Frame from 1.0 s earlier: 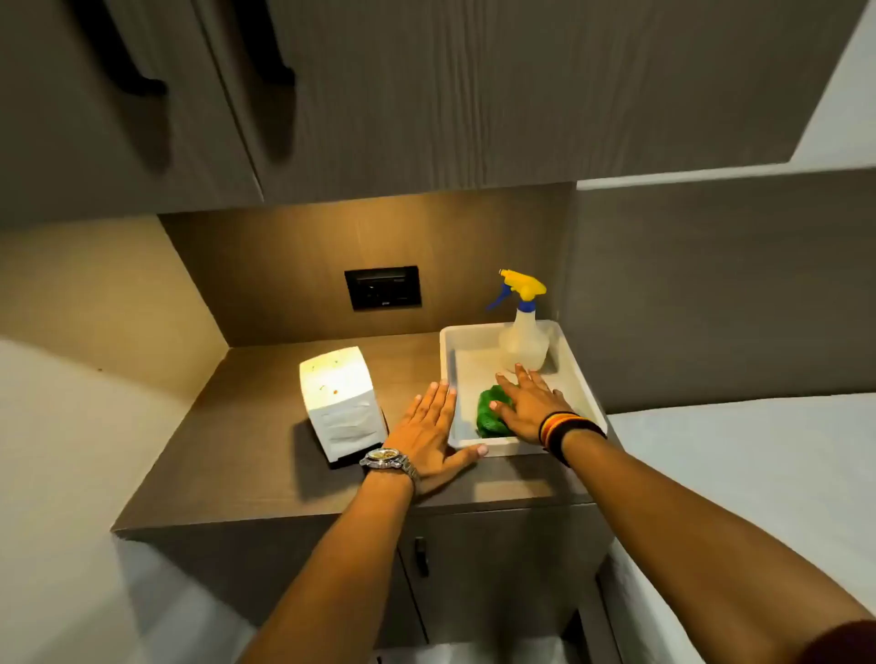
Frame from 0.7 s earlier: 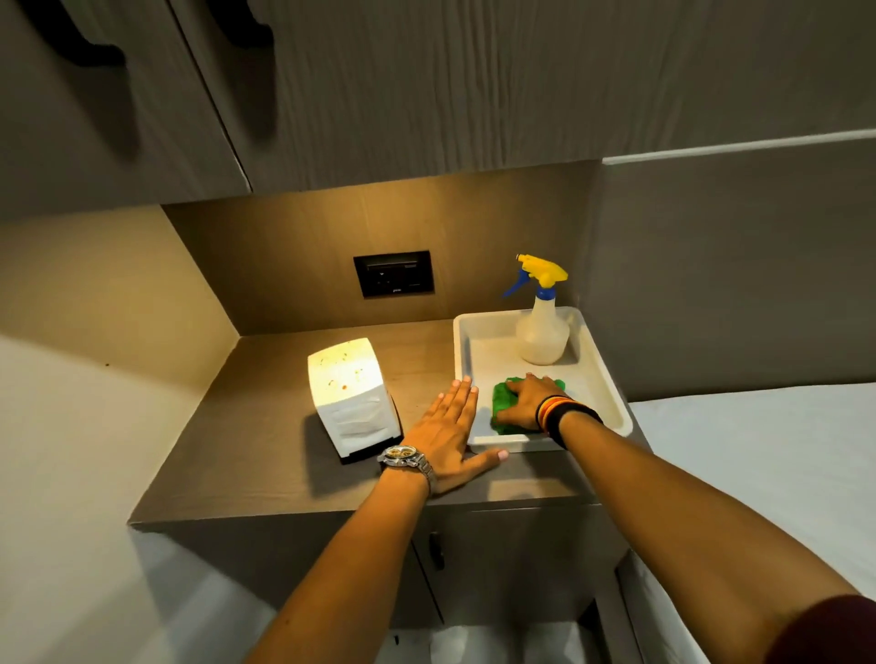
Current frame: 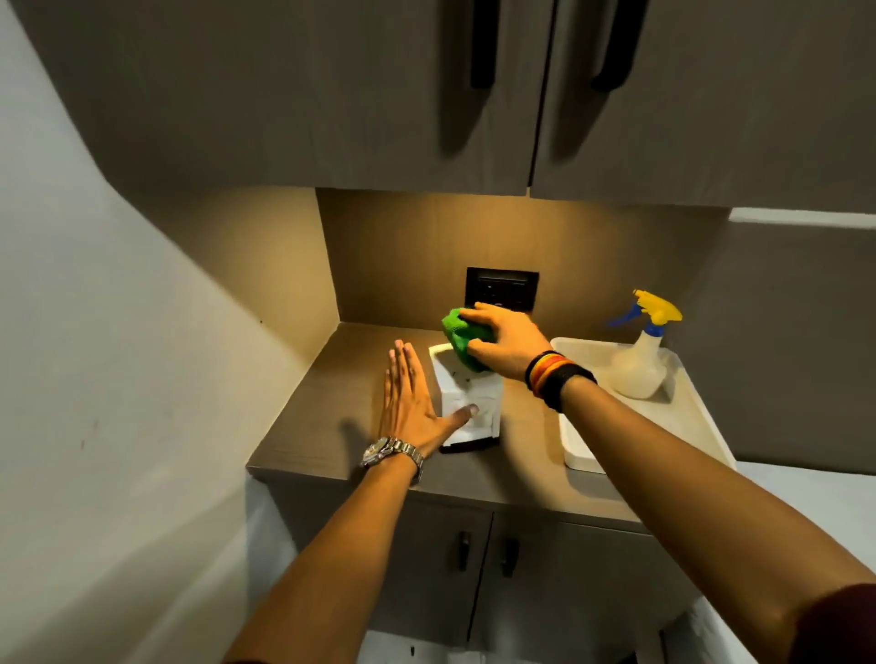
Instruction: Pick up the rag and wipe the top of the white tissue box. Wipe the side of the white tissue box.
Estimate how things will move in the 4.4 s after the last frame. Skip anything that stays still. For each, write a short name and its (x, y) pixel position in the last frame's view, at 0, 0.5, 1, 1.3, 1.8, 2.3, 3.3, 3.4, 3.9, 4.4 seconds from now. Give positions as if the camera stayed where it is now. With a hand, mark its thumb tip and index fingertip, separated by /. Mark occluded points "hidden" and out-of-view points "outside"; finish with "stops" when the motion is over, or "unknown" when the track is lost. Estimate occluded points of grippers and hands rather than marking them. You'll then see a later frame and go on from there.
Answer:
green rag: (467, 337) (454, 359) (460, 353) (472, 350) (478, 369) (446, 356) (521, 382) (536, 389) (520, 402) (509, 401)
left hand: (476, 406)/(404, 345) (490, 414)/(448, 358) (495, 417)/(437, 350) (498, 416)/(442, 355) (498, 416)/(441, 355) (494, 413)/(444, 359) (485, 420)/(439, 348) (473, 423)/(438, 346) (484, 351)/(480, 328) (489, 356)/(484, 335)
right hand: (471, 347)/(464, 316) (451, 376)/(453, 343) (464, 368)/(454, 346) (475, 358)/(469, 342) (487, 388)/(472, 371) (450, 374)/(437, 359) (534, 377)/(507, 362) (560, 378)/(541, 354) (504, 394)/(518, 385) (494, 424)/(510, 388)

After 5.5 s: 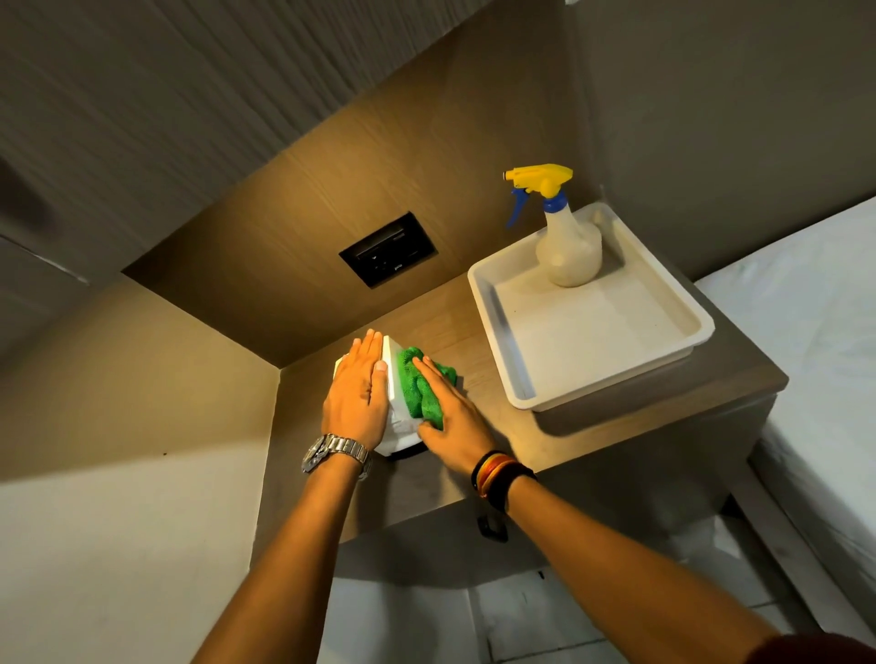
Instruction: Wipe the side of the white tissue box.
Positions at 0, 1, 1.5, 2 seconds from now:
green rag: (423, 386) (412, 358) (407, 347) (429, 428)
right hand: (421, 424)/(419, 356) (433, 386)/(404, 339) (430, 374)/(396, 332) (463, 444)/(414, 412)

